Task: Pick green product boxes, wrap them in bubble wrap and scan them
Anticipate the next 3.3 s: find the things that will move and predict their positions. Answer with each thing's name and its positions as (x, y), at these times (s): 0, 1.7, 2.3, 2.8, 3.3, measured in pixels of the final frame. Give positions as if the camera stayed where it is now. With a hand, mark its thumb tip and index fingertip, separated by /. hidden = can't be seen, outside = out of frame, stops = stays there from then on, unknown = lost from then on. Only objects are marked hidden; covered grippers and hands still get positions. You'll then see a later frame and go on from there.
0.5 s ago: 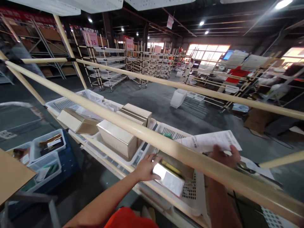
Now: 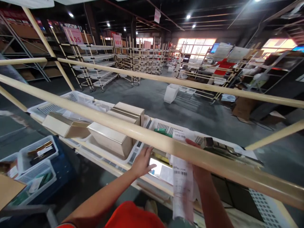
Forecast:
long white order slip: (182, 172) (150, 170) (148, 169) (146, 167) (147, 167)
left hand: (154, 164)/(152, 150) (147, 153)/(145, 147) (141, 149)/(142, 143) (139, 149)/(140, 144) (142, 155)/(142, 151)
right hand: (186, 149)/(186, 140) (155, 173)/(154, 170) (151, 180)/(155, 169) (154, 181)/(155, 182) (163, 186)/(162, 185)

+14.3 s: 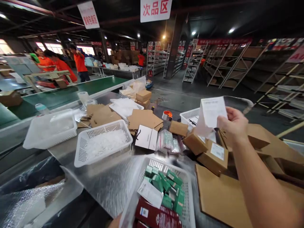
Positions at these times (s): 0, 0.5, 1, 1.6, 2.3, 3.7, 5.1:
white paper slip: (210, 115) (183, 125) (166, 131) stops
white basket of green and maroon boxes: hidden hidden (164, 214) (166, 214) hidden (190, 216) (190, 216)
flat brown cardboard stack: (228, 199) (228, 199) (228, 199) (243, 205) outside (232, 226) (232, 226)
folded white barcode slip: (150, 193) (150, 193) (150, 193) (150, 193) (150, 193) (150, 193) (178, 180)

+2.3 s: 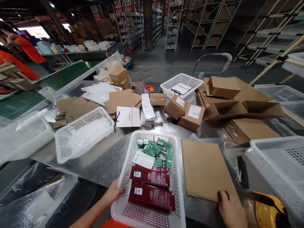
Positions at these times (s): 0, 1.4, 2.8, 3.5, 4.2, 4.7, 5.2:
folded white barcode slip: (143, 160) (143, 160) (154, 145) (92, 147) (91, 151) (95, 158) (96, 161)
right hand: (221, 201)/(215, 194) (187, 196)/(171, 168) (170, 153)/(169, 150) (128, 166)/(136, 163) (109, 164)/(118, 158) (119, 163)/(120, 163) (125, 153)/(129, 157)

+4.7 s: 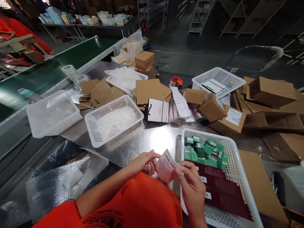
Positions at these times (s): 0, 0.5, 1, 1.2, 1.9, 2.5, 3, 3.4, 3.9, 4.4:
folded white barcode slip: (167, 167) (167, 171) (167, 167) (165, 162) (161, 162) (162, 160) (156, 151) (156, 157) (143, 147) (139, 146)
left hand: (159, 155)/(163, 163) (169, 165)/(171, 165) (169, 165)/(170, 167) (167, 163)/(161, 167) (160, 155)/(156, 138) (159, 153)/(156, 142) (157, 148)/(157, 151) (161, 153)/(158, 155) (146, 142)/(143, 143) (144, 145)/(142, 145)
right hand: (176, 168)/(174, 168) (179, 158)/(179, 161) (175, 161)/(176, 161) (182, 161)/(176, 162) (168, 165)/(168, 164) (173, 165)/(172, 168) (163, 165)/(164, 161) (173, 166)/(171, 163) (219, 201)/(219, 201) (193, 154)/(190, 149)

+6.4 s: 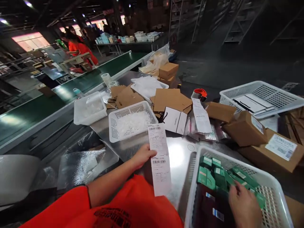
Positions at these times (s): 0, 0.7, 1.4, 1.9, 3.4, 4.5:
left hand: (160, 154)/(161, 151) (158, 149)/(160, 147) (155, 133)/(157, 134) (158, 125)/(155, 108) (160, 144)/(163, 145) (157, 150)/(157, 151)
right hand: (229, 182)/(227, 179) (162, 172)/(163, 173) (162, 174)/(163, 175) (164, 174)/(164, 174) (166, 175)/(167, 175) (164, 176)/(165, 177)

